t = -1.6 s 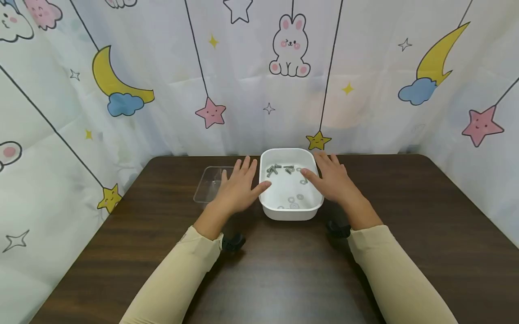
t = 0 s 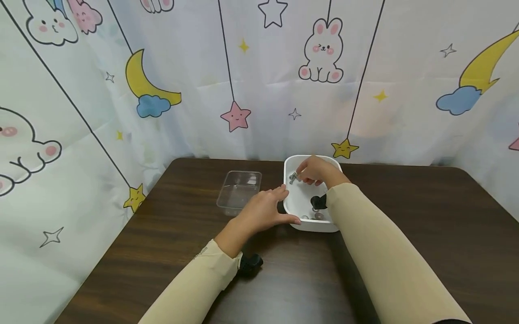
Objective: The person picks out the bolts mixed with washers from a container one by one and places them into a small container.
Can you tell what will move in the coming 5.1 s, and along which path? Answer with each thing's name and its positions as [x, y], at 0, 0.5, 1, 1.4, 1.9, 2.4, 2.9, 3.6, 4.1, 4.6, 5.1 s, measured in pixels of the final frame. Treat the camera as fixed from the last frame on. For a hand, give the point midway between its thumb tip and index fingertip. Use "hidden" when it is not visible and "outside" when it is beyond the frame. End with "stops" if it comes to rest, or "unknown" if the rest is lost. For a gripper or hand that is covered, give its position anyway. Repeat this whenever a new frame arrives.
silver bolt: hidden hidden hidden hidden hidden [298, 163] [287, 165] [274, 166] [249, 183] hidden hidden
left hand: [296, 207] [296, 207] [296, 207] [296, 206] [296, 206] [293, 205] [258, 194] [232, 196] [229, 197] stops
right hand: [299, 177] [299, 182] [302, 183] [297, 174] [295, 165] [297, 165] [290, 164] [274, 166] [250, 186] [239, 202] [241, 204]

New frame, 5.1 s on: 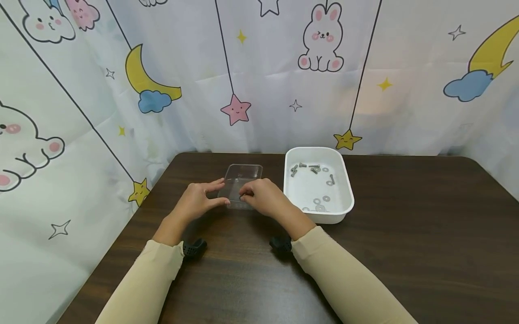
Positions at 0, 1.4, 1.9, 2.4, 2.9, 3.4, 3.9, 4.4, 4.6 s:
left hand: [228, 193] [229, 193] [229, 192] [229, 190] [268, 192] [298, 206] [294, 208] stops
right hand: [241, 197] [242, 200] [243, 198] [265, 190] [319, 176] [320, 179] [311, 184] [306, 187] [314, 191]

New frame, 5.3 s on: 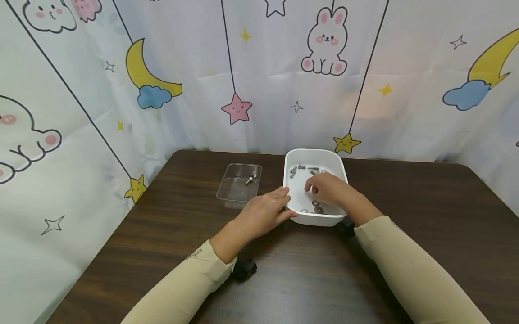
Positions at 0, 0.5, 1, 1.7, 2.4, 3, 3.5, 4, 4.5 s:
silver bolt: hidden [311, 188] hidden hidden [292, 181] [289, 171] [266, 176] hidden hidden
left hand: [293, 212] [296, 207] [294, 205] [292, 204] [238, 186] [231, 190] stops
right hand: [312, 195] [312, 191] [301, 190] [292, 183] [294, 179] [289, 173] [267, 179] [241, 194] [239, 195]

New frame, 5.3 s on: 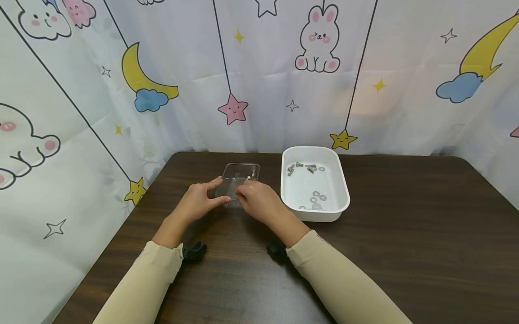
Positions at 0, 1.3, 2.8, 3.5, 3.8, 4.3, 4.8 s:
left hand: [227, 189] [228, 189] [280, 190] [293, 192] stops
right hand: [238, 196] [239, 197] [282, 156] [293, 140] [292, 140] [290, 168] [296, 176]

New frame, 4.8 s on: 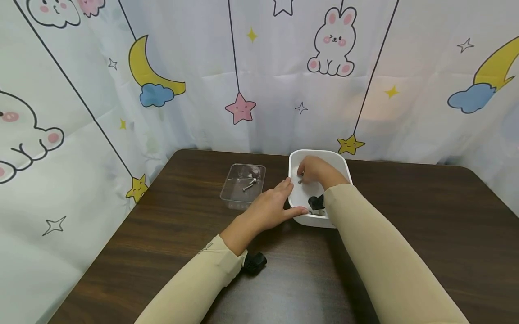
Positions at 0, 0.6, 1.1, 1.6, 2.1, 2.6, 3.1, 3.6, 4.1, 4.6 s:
silver bolt: hidden hidden hidden [309, 187] [309, 176] [306, 177] [300, 178] [299, 180] [298, 176] [271, 173]
right hand: [303, 179] [304, 182] [303, 175] [311, 187] [312, 181] [306, 184] [301, 183] [301, 183] [300, 177] [273, 173]

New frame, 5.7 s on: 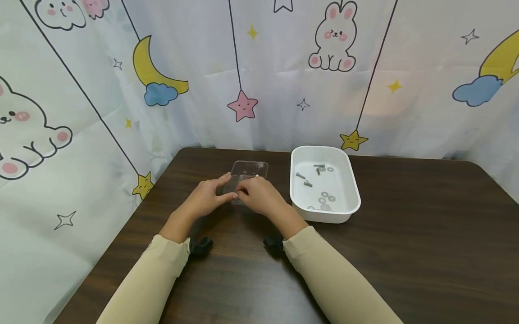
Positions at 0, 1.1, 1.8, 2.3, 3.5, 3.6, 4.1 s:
left hand: [235, 186] [235, 186] [236, 186] [236, 186] [249, 185] [258, 186] [296, 194]
right hand: [236, 194] [236, 194] [244, 191] [276, 183] [305, 185] [306, 187] [307, 189]

